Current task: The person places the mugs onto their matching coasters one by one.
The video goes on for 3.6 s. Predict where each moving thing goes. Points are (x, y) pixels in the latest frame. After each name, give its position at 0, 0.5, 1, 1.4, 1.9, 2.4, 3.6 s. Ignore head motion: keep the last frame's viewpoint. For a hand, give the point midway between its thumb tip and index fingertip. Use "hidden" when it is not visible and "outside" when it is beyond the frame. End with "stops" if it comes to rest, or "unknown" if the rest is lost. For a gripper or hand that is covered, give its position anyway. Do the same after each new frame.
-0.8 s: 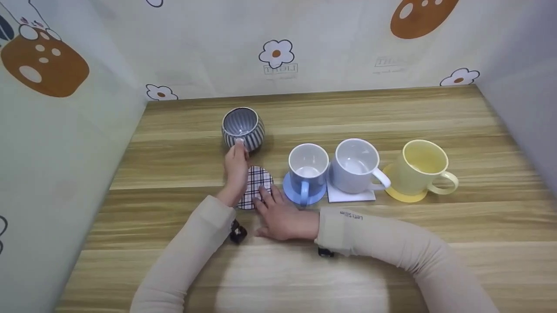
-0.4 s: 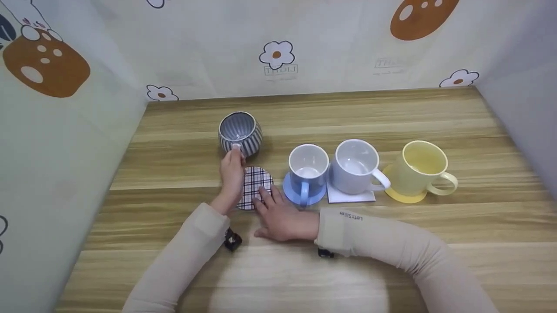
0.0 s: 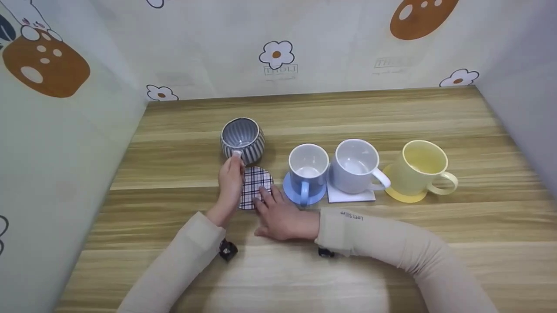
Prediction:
gray striped mug: (243, 141) (241, 146) (241, 151) (241, 158) (241, 164) (243, 170) hidden
left hand: (236, 163) (234, 170) (233, 176) (231, 183) (230, 189) (229, 195) unknown

